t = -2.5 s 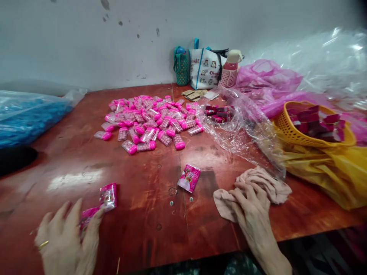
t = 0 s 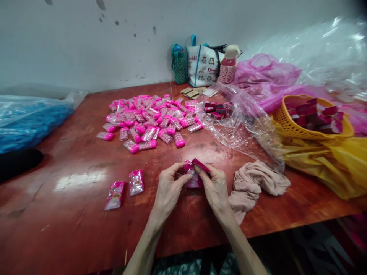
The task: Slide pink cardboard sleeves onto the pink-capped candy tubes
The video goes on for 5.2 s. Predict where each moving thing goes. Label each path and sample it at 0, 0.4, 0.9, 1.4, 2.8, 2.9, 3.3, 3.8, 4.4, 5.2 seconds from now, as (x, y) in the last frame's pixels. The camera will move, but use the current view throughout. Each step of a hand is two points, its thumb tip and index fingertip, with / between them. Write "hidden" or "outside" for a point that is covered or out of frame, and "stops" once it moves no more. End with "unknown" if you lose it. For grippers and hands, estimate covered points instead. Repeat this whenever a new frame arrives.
pink printed sleeve: (199, 167) (207, 163) (196, 169) (190, 167) (188, 169) (186, 165) (185, 165) (181, 166) (160, 166) (157, 163)
pink-capped candy tube: (179, 139) (179, 139) (179, 139) (179, 139) (179, 139) (179, 139) (179, 139) (179, 139) (176, 140) (185, 162)
left hand: (192, 174)/(191, 165) (188, 168)/(186, 162) (193, 166)/(193, 162) (191, 165)/(187, 166) (181, 163)/(179, 164) (179, 162)/(177, 159) (179, 164)/(176, 162) (182, 167)/(183, 170) (151, 158)/(154, 161) (150, 157)/(152, 158)
right hand: (199, 168)/(193, 167) (207, 164)/(203, 165) (197, 171)/(194, 168) (191, 174)/(190, 184) (191, 171)/(189, 165) (189, 172)/(188, 170) (194, 171)/(191, 180) (188, 168)/(182, 175) (179, 140)/(170, 138) (180, 167)/(175, 158)

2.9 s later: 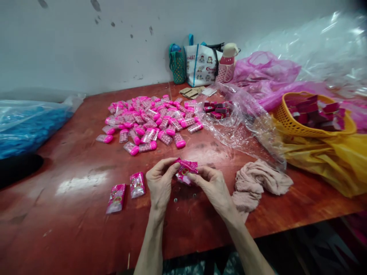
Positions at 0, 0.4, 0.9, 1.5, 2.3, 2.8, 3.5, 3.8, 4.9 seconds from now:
pink printed sleeve: (187, 167) (186, 167) (181, 169) (160, 169) (157, 166) (164, 166) (169, 165) (173, 166) (179, 168)
pink-capped candy tube: (179, 141) (179, 141) (179, 141) (176, 141) (186, 164) (195, 162) (197, 165) (199, 166) (209, 171)
left hand: (179, 164)/(178, 161) (180, 166)/(176, 165) (182, 170)/(184, 172) (151, 161)/(154, 164) (150, 161)/(152, 161) (161, 162)/(163, 162) (170, 163)/(175, 164) (180, 168)/(182, 166) (184, 168)/(186, 168)
right hand: (190, 174)/(189, 172) (195, 173)/(192, 183) (188, 171)/(183, 178) (179, 141)/(170, 140) (181, 170)/(175, 161) (200, 167)/(186, 152) (195, 169)/(196, 153) (198, 173)/(198, 157) (206, 176)/(208, 162)

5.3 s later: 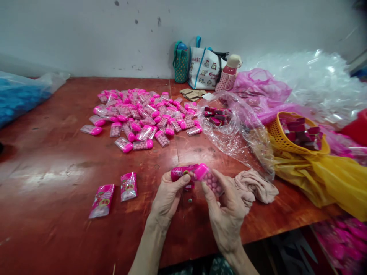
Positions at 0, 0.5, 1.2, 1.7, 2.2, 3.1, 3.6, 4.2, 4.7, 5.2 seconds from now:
pink printed sleeve: (182, 173) (182, 176) (181, 167) (185, 165) (184, 163) (186, 162) (193, 167) (196, 167) (191, 176) (111, 213)
pink-capped candy tube: (208, 178) (206, 181) (198, 181) (196, 176) (192, 174) (193, 171) (194, 171) (197, 170) (191, 178) (111, 213)
left hand: (190, 176)/(190, 169) (190, 172)/(192, 171) (186, 167)/(187, 166) (196, 173)/(196, 171) (191, 169)/(198, 170) (190, 169)/(199, 170) (200, 175)/(210, 181) (197, 176)/(210, 182) (191, 178)/(203, 177) (126, 207)/(115, 190)
right hand: (208, 186)/(211, 170) (206, 186)/(204, 174) (198, 186)/(201, 173) (197, 183)/(203, 168) (197, 184)/(194, 177) (195, 176)/(192, 184) (200, 177)/(192, 197) (203, 178)/(193, 208) (192, 198)/(185, 207) (231, 213)/(226, 203)

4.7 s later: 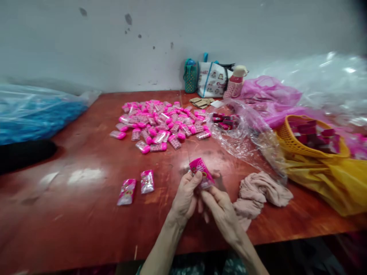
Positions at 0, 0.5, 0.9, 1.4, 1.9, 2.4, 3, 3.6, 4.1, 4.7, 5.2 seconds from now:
pink printed sleeve: (201, 173) (135, 198) (144, 205) stops
pink-capped candy tube: (202, 175) (135, 198) (144, 205) stops
pink printed sleeve: hidden hidden hidden (202, 175) (204, 173) (203, 177) (201, 176) (198, 178) (200, 177) (196, 192) (187, 187)
left hand: (202, 173)/(212, 174) (147, 196)/(140, 181) (194, 186)/(194, 176) (199, 189)/(200, 179) (198, 187)/(199, 178) (202, 179)/(202, 180) (199, 180)/(198, 182) (199, 179)/(196, 176) (199, 181)/(192, 172) (195, 182)/(196, 181) (182, 175)/(180, 173)
right hand: (203, 191)/(197, 200) (241, 212)/(237, 203) (238, 202)/(236, 208) (210, 184)/(207, 179) (209, 178)/(207, 184) (205, 185)/(206, 193) (204, 185)/(205, 196) (203, 186)/(200, 181) (207, 184)/(205, 195) (203, 194)/(201, 205) (196, 135)/(197, 130)

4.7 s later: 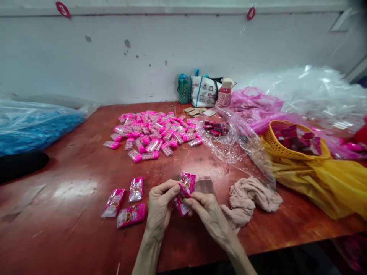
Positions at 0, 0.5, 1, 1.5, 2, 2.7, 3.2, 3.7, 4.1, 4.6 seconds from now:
pink printed sleeve: (182, 198) (174, 193) (172, 194) (170, 195) (170, 195) (168, 196) (167, 193) stops
pink-capped candy tube: hidden hidden hidden hidden hidden (188, 153) (199, 155) (174, 202) (170, 208) (176, 204)
pink-capped candy tube: (150, 155) (150, 155) (150, 155) (148, 163) (146, 162) (155, 175) stops
pink-capped candy tube: (135, 156) (135, 156) (135, 156) (131, 158) (130, 158) (127, 162) (130, 162) stops
left hand: (181, 187)/(182, 187) (169, 181)/(168, 180) (167, 181)/(166, 181) (165, 180)/(165, 181) (164, 182)/(165, 182) (163, 182)/(163, 183) (162, 182)/(160, 181) (156, 181)/(155, 181) (156, 182)/(156, 182) (159, 182)/(162, 184)
right hand: (189, 200)/(188, 212) (186, 143)/(188, 137) (174, 131)/(175, 126) (163, 145)/(166, 137) (126, 153)/(132, 136) (150, 150)/(153, 138) (200, 157)/(203, 157) (180, 209)/(178, 203) (175, 212)/(173, 207) (179, 208)/(178, 203)

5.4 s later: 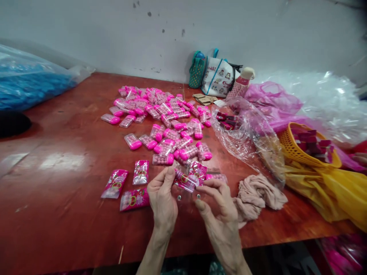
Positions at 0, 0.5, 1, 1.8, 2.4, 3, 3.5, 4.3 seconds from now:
pink printed sleeve: (186, 181) (188, 182) (194, 183) (192, 177) (195, 177) (195, 177) (193, 169) (198, 168)
pink-capped candy tube: (216, 180) (216, 180) (216, 180) (216, 182) (222, 189) (216, 192) (213, 191) (210, 190)
left hand: (174, 169)/(176, 173) (181, 170)/(184, 171) (188, 173)/(190, 173) (181, 168)/(181, 168) (187, 172)/(188, 170) (193, 173)/(193, 167) (194, 172)/(189, 164) (202, 176)/(199, 170)
right hand: (198, 199)/(198, 187) (190, 198)/(188, 194) (200, 194)/(193, 203) (215, 186)/(214, 181) (214, 192)/(219, 182) (209, 197)/(214, 186) (209, 194)/(213, 183) (199, 191)/(208, 183)

